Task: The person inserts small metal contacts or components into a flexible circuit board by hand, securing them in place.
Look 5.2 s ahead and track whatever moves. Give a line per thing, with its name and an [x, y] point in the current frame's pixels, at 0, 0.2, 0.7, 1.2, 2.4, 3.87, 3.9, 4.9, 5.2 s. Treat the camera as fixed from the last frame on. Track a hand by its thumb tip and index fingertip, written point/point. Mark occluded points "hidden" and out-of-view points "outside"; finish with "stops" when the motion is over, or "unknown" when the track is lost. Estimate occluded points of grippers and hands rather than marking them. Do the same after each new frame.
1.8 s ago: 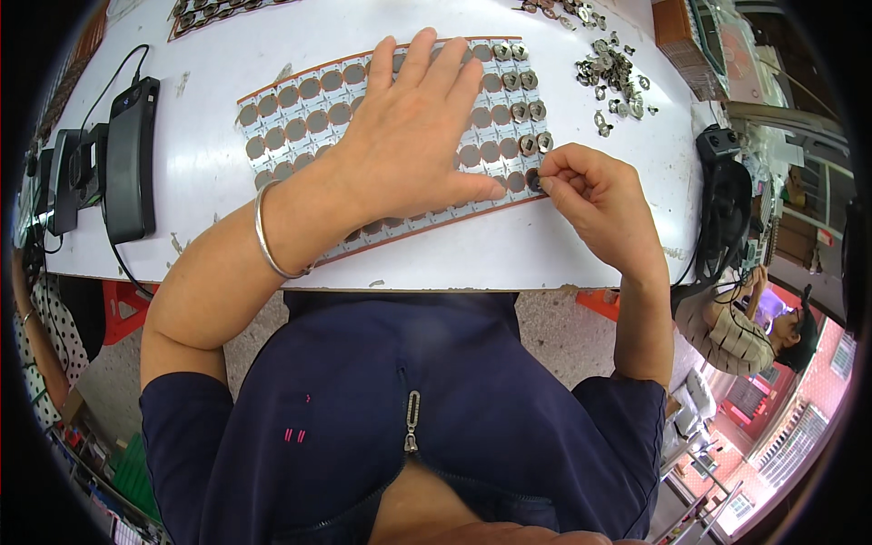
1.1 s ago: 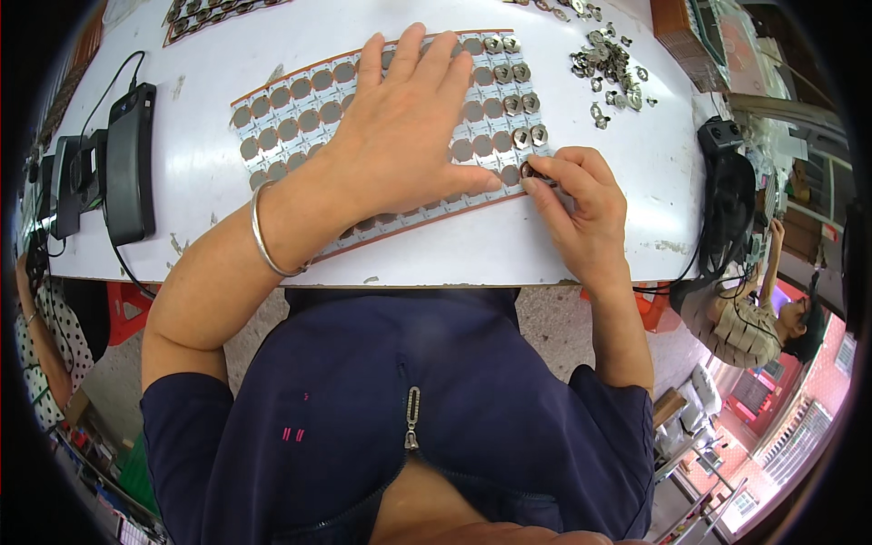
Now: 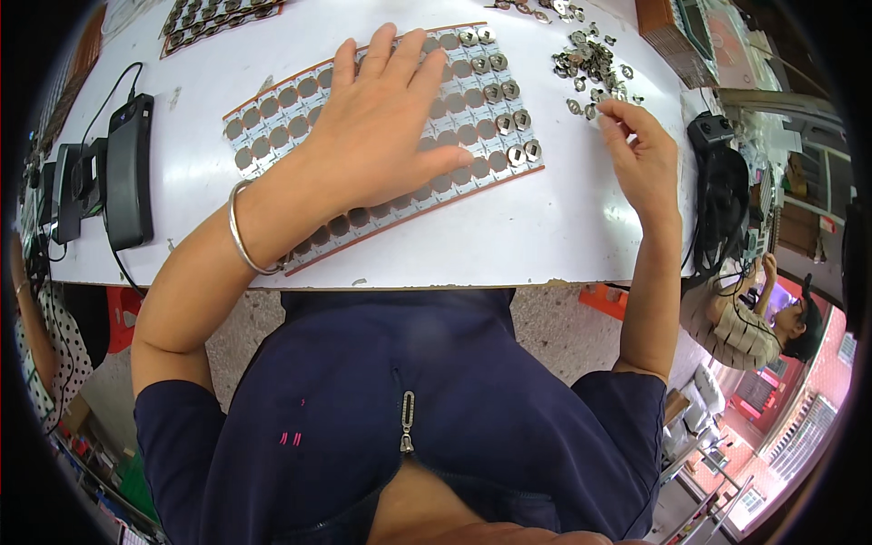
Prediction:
small round metal contact: [574, 106] [574, 106] [556, 107] [495, 158] [496, 159] [501, 174] stops
left hand: [453, 151]/[433, 53] [451, 152]/[432, 55] [453, 157]/[435, 56] [453, 180]/[436, 56] [452, 180]/[440, 57] [461, 170]/[432, 53] [461, 169]/[432, 52] [453, 176]/[437, 59] [451, 192]/[441, 71]
right hand: [605, 120]/[599, 105] [586, 117]/[582, 103] [570, 117]/[567, 104] [518, 159]/[515, 154] [500, 174]/[503, 149] [508, 128]/[499, 126] [507, 127]/[499, 125] [499, 141]/[504, 119] [562, 90]/[566, 75]

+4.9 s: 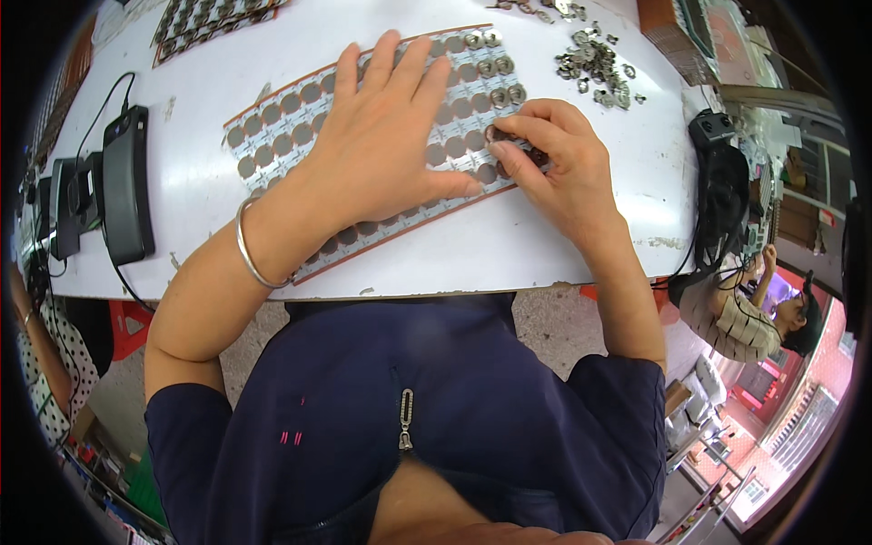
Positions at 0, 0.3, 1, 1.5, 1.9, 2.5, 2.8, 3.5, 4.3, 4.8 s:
small round metal contact: [493, 134] [497, 151] stops
small round metal contact: hidden hidden hidden [561, 109] [556, 99] [553, 104] [561, 92] [556, 97] [556, 110] [543, 106]
left hand: [459, 179]/[441, 60] [457, 196]/[445, 73] [454, 199]/[441, 75] [448, 196]/[433, 76] [451, 193]/[435, 77] [451, 198]/[435, 81] [451, 185]/[438, 83] [538, 101]/[534, 118] [538, 103]/[539, 117] [522, 64]/[528, 57]
right hand: [506, 144]/[510, 122] [567, 89]/[570, 75] [589, 67]/[587, 51] [585, 118]/[581, 105] [556, 113]/[559, 107] [570, 105]/[568, 101] [571, 100]/[566, 92] [570, 107]/[568, 102] [586, 122]/[588, 106] [560, 105]/[553, 79]

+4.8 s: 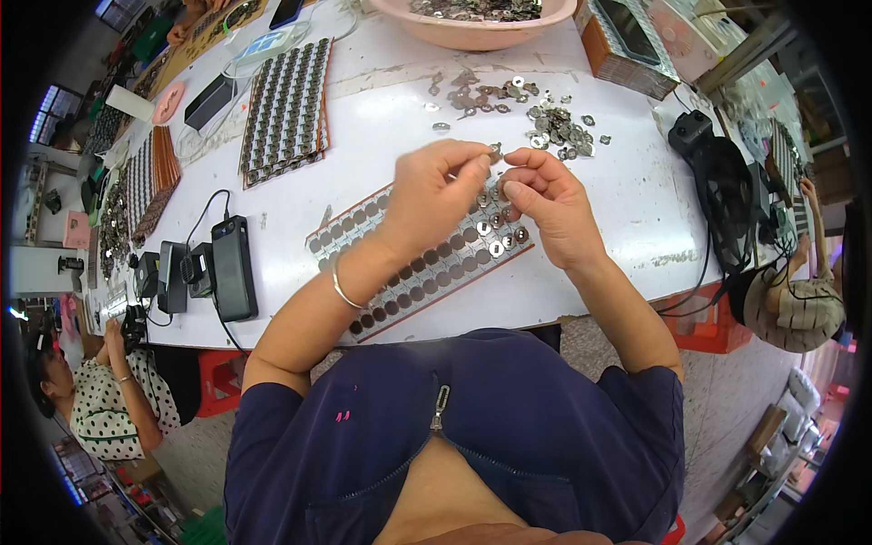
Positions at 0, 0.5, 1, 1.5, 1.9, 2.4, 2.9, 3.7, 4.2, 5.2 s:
small round metal contact: [503, 185] [523, 174] [488, 256] [485, 245] [483, 229] [486, 215] [476, 207] stops
small round metal contact: [496, 149] [496, 149] [496, 149] [496, 149] [496, 149] [496, 149] [496, 149] [496, 149] [492, 150] [515, 154]
left hand: [476, 162]/[483, 154] [426, 147]/[420, 150] [471, 268]/[470, 266] [475, 263]/[473, 259] [455, 283]/[442, 191] [457, 283]/[444, 190] stops
right hand: [510, 181]/[504, 163] [527, 175]/[520, 158] [501, 253]/[486, 228] [495, 238]/[489, 228] [496, 227]/[491, 223] [497, 210]/[493, 205] [486, 201]/[484, 198] [484, 218]/[483, 201] [505, 155]/[495, 147] [531, 151]/[525, 145]

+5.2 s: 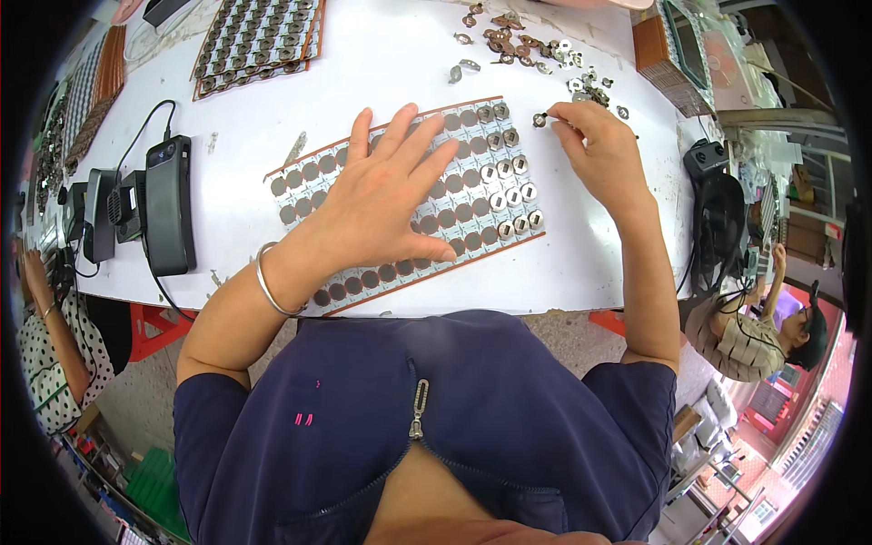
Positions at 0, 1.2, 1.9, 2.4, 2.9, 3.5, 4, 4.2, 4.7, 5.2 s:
small round metal contact: [541, 120] [480, 145] [478, 143] [483, 148] stops
small round metal contact: [469, 64] [469, 64] [469, 64] [469, 64] [469, 64] [486, 114] [474, 120] stops
right hand: [559, 123]/[554, 113] [485, 139]/[484, 133] [483, 155]/[487, 138] [489, 69]/[486, 58] [496, 58]/[491, 50] [499, 116]/[488, 111] [480, 118]/[478, 112] [479, 119]/[482, 111] [474, 129]/[477, 112] [477, 127]/[480, 113]

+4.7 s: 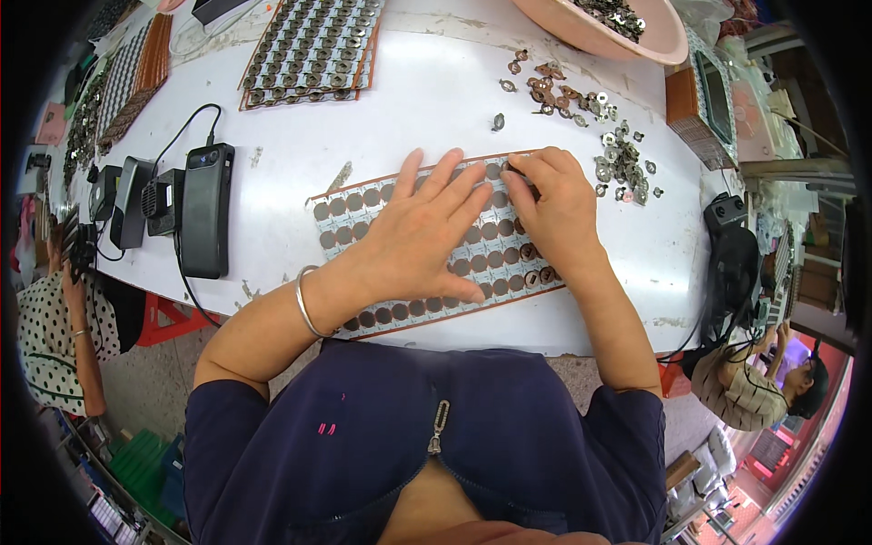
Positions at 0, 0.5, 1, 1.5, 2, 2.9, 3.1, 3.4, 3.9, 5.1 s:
small round metal contact: [497, 123] [497, 123] [490, 130] [496, 174] [487, 170] [498, 170] stops
small round metal contact: [507, 86] [507, 86] [507, 86] [507, 86] [507, 86] [511, 87] [508, 92] [514, 107] hidden [572, 203]
right hand: [511, 176]/[515, 160] [514, 175]/[518, 161] [491, 131]/[497, 119] [502, 171]/[502, 167] [497, 176]/[498, 167] [524, 95]/[515, 82] [513, 99]/[505, 89] [529, 109]/[519, 104] [542, 113]/[537, 109] [570, 193]/[564, 184]

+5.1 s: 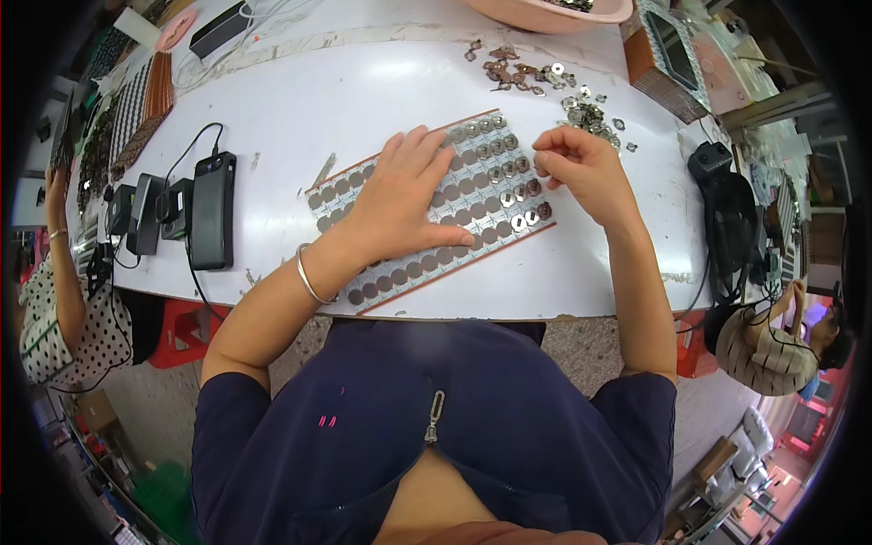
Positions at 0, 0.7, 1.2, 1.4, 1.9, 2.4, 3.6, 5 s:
small round metal contact: [540, 162] [472, 161] stops
small round metal contact: hidden [568, 150] [568, 150] [568, 150] [568, 150] [551, 155] [505, 166] [475, 179]
right hand: [539, 157]/[533, 151] [475, 159]/[475, 155] [474, 162]/[478, 151] [477, 167]/[480, 152] [575, 163]/[574, 149] [562, 158]/[560, 149] [521, 170]/[516, 167] [487, 189]/[486, 176]

